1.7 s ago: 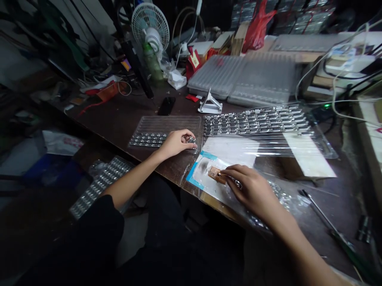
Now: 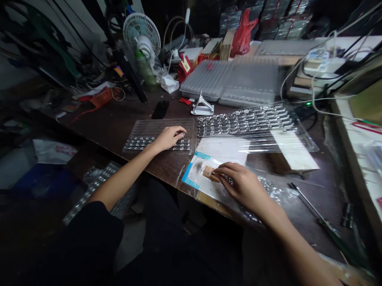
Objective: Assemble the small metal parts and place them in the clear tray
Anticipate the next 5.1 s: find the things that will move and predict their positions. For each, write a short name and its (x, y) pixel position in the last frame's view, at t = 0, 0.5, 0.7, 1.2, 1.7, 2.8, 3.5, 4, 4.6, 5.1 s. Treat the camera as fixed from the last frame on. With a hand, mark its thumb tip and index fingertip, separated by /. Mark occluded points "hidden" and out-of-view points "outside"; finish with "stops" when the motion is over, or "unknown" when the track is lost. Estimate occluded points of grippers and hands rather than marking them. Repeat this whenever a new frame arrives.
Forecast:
small shiny metal tube: hidden hidden hidden hidden hidden (209, 170) (209, 172) (203, 169) (216, 174) (217, 173)
left hand: (184, 134)/(187, 132) (188, 132)/(190, 134) (187, 131)/(190, 133) (180, 136)/(181, 137) (217, 141)/(220, 141) (211, 170)/(211, 170) (211, 173)/(213, 172) (205, 168)/(206, 168) (219, 175)/(219, 174) (219, 175)/(217, 174)
right hand: (221, 174)/(213, 174) (220, 175)/(213, 174) (221, 174)/(214, 174) (233, 177)/(227, 177) (228, 177)/(224, 178) (231, 168)/(223, 166) (223, 172)/(217, 171) (215, 174)/(211, 174) (228, 173)/(228, 174) (228, 172)/(226, 173)

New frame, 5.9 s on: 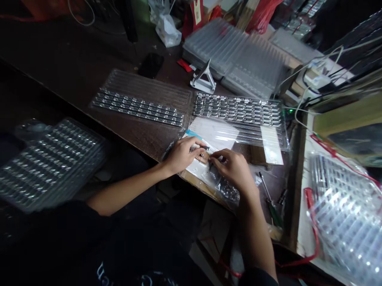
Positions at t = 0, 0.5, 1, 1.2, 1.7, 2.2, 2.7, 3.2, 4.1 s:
clear plastic bag of small metal parts: (229, 187) (229, 187) (229, 187) (229, 187) (229, 187) (229, 187) (229, 187) (240, 184) (233, 183)
small shiny metal tube: (201, 148) (192, 148) (175, 114) (179, 110) hidden hidden hidden hidden hidden
left hand: (203, 150)/(205, 149) (196, 151)/(196, 143) (178, 115)/(180, 113) (181, 110)/(182, 110) (165, 99)/(169, 101) (102, 90)/(107, 89) (104, 88)/(105, 88) (203, 129)/(205, 131) (197, 113)/(197, 111)
right hand: (214, 159)/(211, 158) (209, 159)/(205, 157) (208, 151)/(203, 152) (207, 151)/(203, 153) (201, 155)/(199, 156) (205, 158)/(195, 154) (212, 159)/(200, 153) (235, 177)/(232, 184) (231, 181)/(237, 179)

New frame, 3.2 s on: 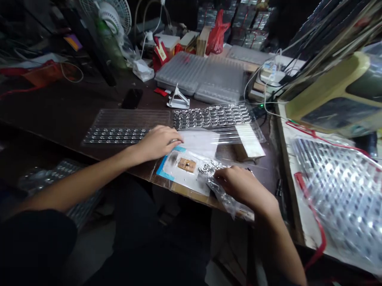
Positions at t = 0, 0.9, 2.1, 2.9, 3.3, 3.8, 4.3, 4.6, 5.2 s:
small shiny metal tube: hidden hidden (183, 164) (178, 161) (189, 162) (191, 163) (187, 158) (178, 162) (158, 125)
left hand: (180, 140)/(183, 142) (177, 127)/(177, 127) (184, 163)/(187, 164) (179, 162)/(179, 160) (193, 164)/(192, 162) (194, 165)/(192, 164) (189, 159)/(189, 159) (183, 165)/(180, 155) (159, 125)/(161, 124)
right hand: (221, 178)/(221, 185) (220, 182)/(226, 179) (211, 165)/(207, 161) (192, 166)/(187, 164) (212, 179)/(210, 174) (208, 180)/(207, 178) (207, 173)/(204, 176) (192, 163)/(186, 163) (194, 163)/(189, 163)

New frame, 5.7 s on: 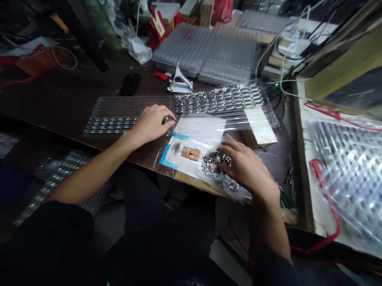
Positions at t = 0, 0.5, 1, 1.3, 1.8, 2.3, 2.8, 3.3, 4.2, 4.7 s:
small shiny metal tube: hidden hidden hidden hidden hidden (186, 151) (186, 152) (181, 151) (197, 152) (195, 152)
left hand: (173, 122)/(174, 120) (207, 157)/(209, 153) (212, 140)/(225, 134) (187, 115)/(195, 116) (185, 114)/(187, 112) (187, 152)/(190, 151) (188, 153)/(191, 152) (182, 150)/(184, 148) (198, 154)/(199, 152) (197, 154)/(197, 152)
right hand: (222, 162)/(216, 152) (245, 155)/(226, 146) (214, 161)/(206, 159) (216, 162)/(211, 167) (215, 166)/(212, 170) (212, 157)/(207, 159) (204, 149)/(197, 151) (190, 154)/(188, 154) (210, 159)/(210, 163) (213, 152)/(203, 151)

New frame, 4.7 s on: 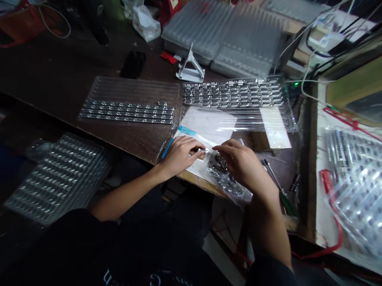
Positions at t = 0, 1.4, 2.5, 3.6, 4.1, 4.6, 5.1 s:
small shiny metal tube: (202, 150) (168, 100) hidden hidden hidden hidden hidden
small shiny metal tube: hidden hidden hidden (193, 149) (187, 140) (191, 147) (192, 149)
left hand: (204, 152)/(204, 150) (169, 101)/(172, 99) (205, 106)/(205, 104) (195, 151)/(199, 148) (189, 141)/(192, 139) (194, 147)/(195, 146) (195, 149)/(197, 148)
right hand: (222, 153)/(210, 149) (212, 154)/(202, 153) (218, 162)/(215, 165) (210, 151)/(200, 150) (197, 152)/(192, 152) (205, 142)/(200, 140) (209, 143)/(203, 142)

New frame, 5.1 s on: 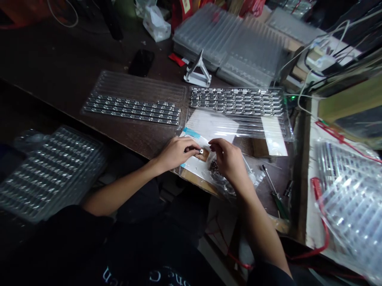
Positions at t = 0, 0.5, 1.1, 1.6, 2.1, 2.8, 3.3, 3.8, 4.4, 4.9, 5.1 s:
small shiny metal tube: (197, 150) (197, 151) (192, 147) (205, 150) (205, 152) (204, 153) (184, 140) (176, 100) hidden hidden hidden
left hand: (199, 151)/(202, 149) (200, 152)/(202, 151) (193, 150)/(195, 146) (206, 152)/(208, 150) (207, 154)/(208, 152) (205, 153)/(206, 153) (186, 143)/(189, 134) (179, 101)/(181, 101) (190, 102)/(191, 102) (220, 111)/(219, 110) (219, 111)/(219, 109)
right hand: (214, 146)/(208, 144) (210, 151)/(205, 151) (201, 156)/(195, 152) (219, 168)/(217, 172) (222, 163)/(216, 165) (221, 158)/(215, 159) (203, 154)/(199, 153) (203, 154)/(196, 150) (224, 168)/(218, 169) (223, 168)/(218, 168) (221, 166)/(219, 171)

